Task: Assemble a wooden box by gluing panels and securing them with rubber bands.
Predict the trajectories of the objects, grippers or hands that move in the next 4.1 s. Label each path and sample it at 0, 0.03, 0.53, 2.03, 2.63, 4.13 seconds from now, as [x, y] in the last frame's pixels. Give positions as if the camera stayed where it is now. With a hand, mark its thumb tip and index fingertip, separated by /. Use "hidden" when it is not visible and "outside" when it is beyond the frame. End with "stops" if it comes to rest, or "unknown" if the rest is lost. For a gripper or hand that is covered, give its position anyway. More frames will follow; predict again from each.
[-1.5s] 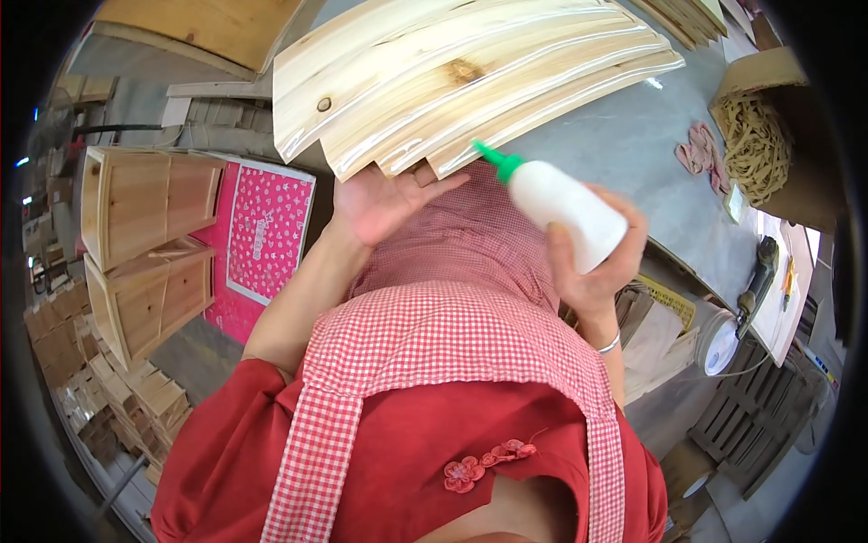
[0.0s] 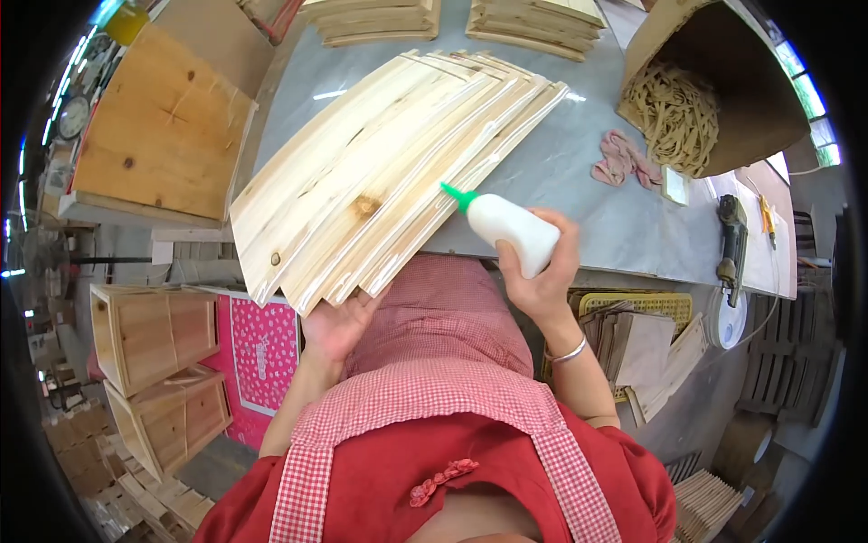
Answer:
white glue bottle with green nozzle: [507, 228] [509, 227] [591, 217] [514, 256] [538, 223] [548, 260]
pink rag: [624, 160] [624, 160] [624, 160] [508, 189] [606, 209] [592, 246]
pale wooden panel with small dark corner knot: [339, 163] [342, 161] [355, 165] [374, 203] stops
wooden panel with band of brown knots: [380, 190] [381, 190] [409, 200] [395, 205] stops
wooden panel with knot and brown streak: [414, 197] [414, 197] [437, 206] [427, 216] stops
striped wooden panel with small knots: [454, 187] [454, 185] [464, 205] stops
left hand: [309, 271]/[352, 254] [309, 272]/[351, 255] [337, 283]/[369, 272] [538, 282]/[530, 259] [545, 252]/[527, 227] [563, 278]/[567, 263]
right hand: [506, 236]/[547, 211] [510, 235]/[548, 211] [626, 238]/[611, 215] [544, 187]/[541, 179] [593, 180]/[580, 174] [607, 187]/[603, 185]

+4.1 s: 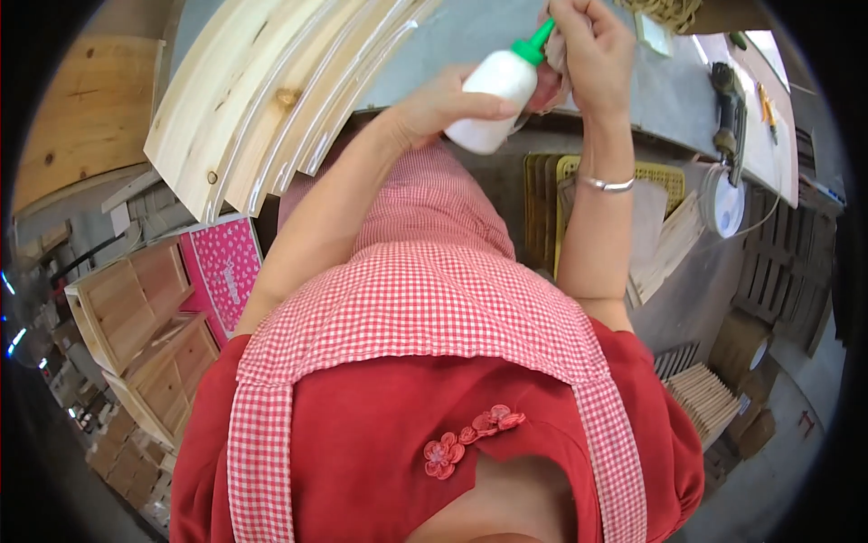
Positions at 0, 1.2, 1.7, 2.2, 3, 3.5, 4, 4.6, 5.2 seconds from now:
white glue bottle with green nozzle: [494, 98] [666, 63] [665, 72] [661, 81] stops
pink rag: [549, 79] [565, 28] [565, 28] [565, 28] [565, 28] [565, 28] [565, 28] [569, 25] [555, 30]
pale wooden panel with small dark corner knot: [224, 84] [224, 84] [224, 84] [234, 69] [132, 162] [148, 157] [144, 169] [136, 164] [100, 171]
wooden panel with band of brown knots: [289, 92] [289, 92] [289, 92] [289, 92] [289, 92] [289, 92] [289, 92] [289, 92] [283, 49]
left hand: [512, 112]/[521, 101] [507, 96]/[517, 75] [140, 220]/[151, 191] [178, 168]/[197, 155] [140, 228]/[147, 197] [152, 222]/[159, 191] [155, 225]/[164, 194] [156, 237]/[162, 206] [138, 246]/[140, 206]
right hand: [558, 8]/[553, 9] [640, 65]/[668, 58] [646, 80]/[680, 72] [575, 50]/[601, 31] [426, 32]/[425, 8] [436, 58]/[436, 32] [370, 150]/[357, 105] [571, 44]/[583, 34] [216, 164]/[207, 121]

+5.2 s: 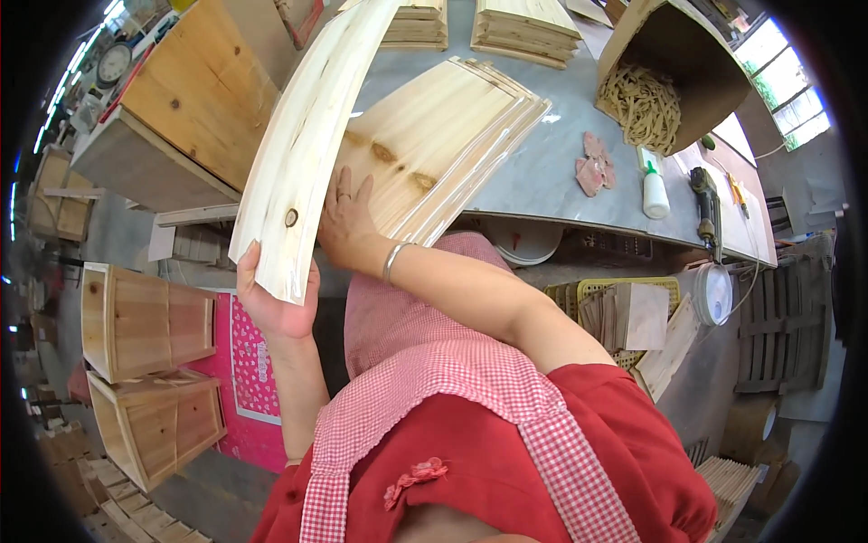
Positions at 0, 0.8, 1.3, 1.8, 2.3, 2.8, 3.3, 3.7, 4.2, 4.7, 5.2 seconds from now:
pale wooden panel with small dark corner knot: [305, 136] [290, 91] [296, 115] [304, 126] [280, 146] [263, 139] [290, 118] [296, 138] [324, 150] [356, 146] [376, 149]
wooden panel with band of brown knots: [414, 147] outside [515, 2] [529, 15] stops
wooden panel with knot and brown streak: [458, 176] [458, 176] [458, 176] [436, 141] [449, 159] [348, 128] [350, 129] [308, 123] stops
striped wooden panel with small knots: [481, 172] [481, 172] [481, 172] [494, 163] [517, 176] [469, 152] [469, 152] [470, 143] [464, 168] [468, 166] [471, 169]
left hand: [251, 244]/[269, 210] [219, 229]/[239, 190] [228, 217]/[246, 186] [238, 237]/[255, 206] [230, 257]/[244, 224] [215, 272]/[227, 241] [240, 240]/[257, 210] [252, 261]/[262, 223] [334, 250]/[309, 221] [381, 245]/[368, 227] [391, 248]/[384, 235]
right hand: [321, 224]/[325, 183] [600, 39]/[583, 5] [522, 57]/[519, 35] [345, 225]/[344, 178] [429, 251]/[409, 210] [316, 216]/[298, 189] [278, 222]/[271, 188] [431, 247]/[418, 192] [486, 268]/[452, 237] [482, 263]/[451, 230] [478, 265]/[450, 232]

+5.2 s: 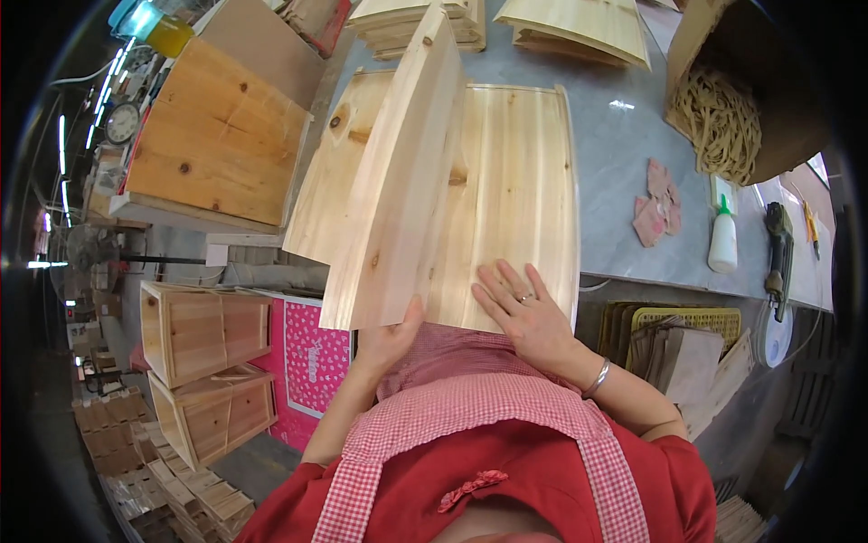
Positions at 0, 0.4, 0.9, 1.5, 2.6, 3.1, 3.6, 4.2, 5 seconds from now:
pale wooden panel with small dark corner knot: [404, 183] [399, 170] [399, 176] [385, 180] [374, 166] [381, 174] [388, 179] [392, 179] [404, 181]
wooden panel with band of brown knots: [576, 20] [576, 20] outside hidden outside stops
small square plywood base: hidden hidden hidden hidden [691, 359] [751, 373] [521, 51] [499, 59] [499, 54]
left hand: [414, 304]/[409, 289] [409, 303]/[402, 283] [411, 317]/[405, 302] [401, 317]/[396, 303] [380, 288]/[356, 262] [392, 291]/[377, 268] [407, 300]/[400, 281] [408, 306]/[403, 288] [423, 314]/[409, 304]
right hand: [508, 321]/[479, 287] [566, 116]/[582, 105] [583, 24]/[578, 27] [626, 126]/[634, 118] [658, 367]/[680, 365] [748, 401]/[753, 396] [569, 46]/[564, 37] [520, 40]/[521, 37] [501, 39]/[515, 29]

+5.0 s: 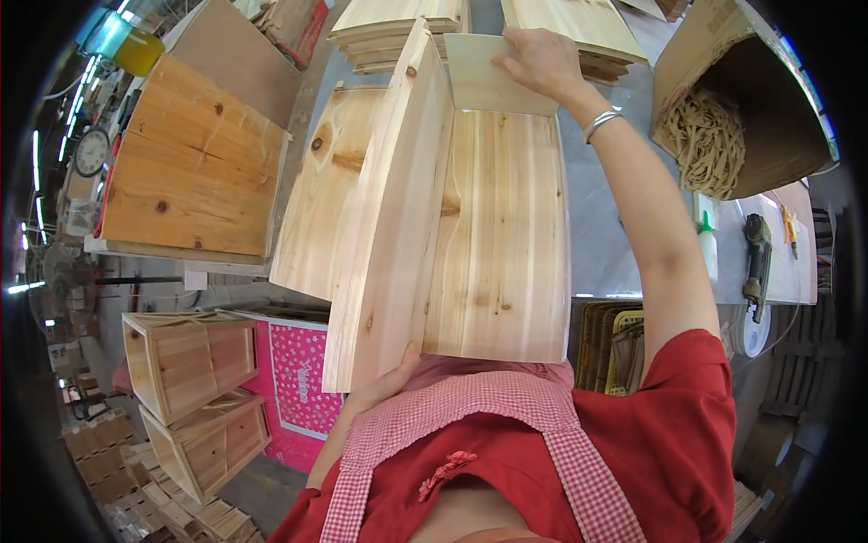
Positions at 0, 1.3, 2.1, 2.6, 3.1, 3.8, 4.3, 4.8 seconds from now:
pale wooden panel with small dark corner knot: [397, 210] [398, 203] [405, 198] [405, 198] [416, 211] [444, 221] [451, 219] [419, 219]
wooden panel with band of brown knots: [576, 24] [576, 24] outside [741, 89] [658, 229] [618, 240] [619, 234] [607, 218]
small square plywood base: [496, 75] [490, 75] [502, 73] [502, 73] [500, 71] [518, 68] [527, 67] [498, 74]
left hand: [423, 345]/[405, 332] [419, 343]/[393, 309] [359, 358]/[326, 314] [360, 89]/[338, 63] [448, 40]/[453, 25] [455, 29]/[444, 43] [475, 37]/[464, 41] [464, 33]/[448, 48]
right hand: [498, 58]/[513, 48] [490, 59]/[501, 48] [585, 5]/[584, 10] [713, 206]/[737, 186] [637, 323]/[654, 309] [592, 336]/[616, 316] [597, 343]/[612, 326] [580, 347]/[589, 330]

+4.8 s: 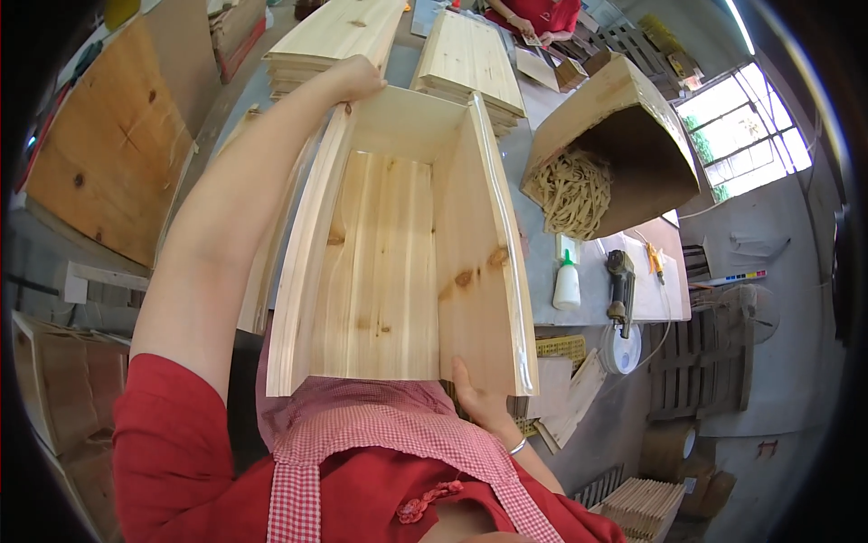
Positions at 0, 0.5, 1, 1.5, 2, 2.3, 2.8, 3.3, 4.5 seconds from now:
pale wooden panel with small dark corner knot: [312, 244] [311, 232] [313, 248] [311, 265] [311, 265] [311, 265] [311, 265] [307, 277] [296, 347]
wooden panel with band of brown knots: [481, 251] [489, 256] [481, 260] [490, 250] [476, 276] [476, 276] [476, 276] [476, 276] hidden
wooden panel with knot and brown streak: [260, 271] [260, 271] [260, 271] [260, 271] [167, 238] [154, 197] [459, 191] [429, 217] [445, 344]
left hand: [390, 82]/[369, 93] [327, 94]/[339, 116] [339, 106]/[348, 121] [197, 301]/[199, 302] [177, 234]/[182, 216] [209, 257]/[192, 190] [448, 334]/[459, 299] [325, 389]/[278, 305] [298, 361]/[287, 319]
right hand: [459, 363]/[466, 349] [521, 197]/[497, 192] [505, 174]/[475, 187] [510, 207]/[484, 208] [591, 286]/[575, 273] [569, 385]/[592, 375] [540, 336]/[525, 302] [510, 341]/[482, 306] [456, 346]/[451, 321]

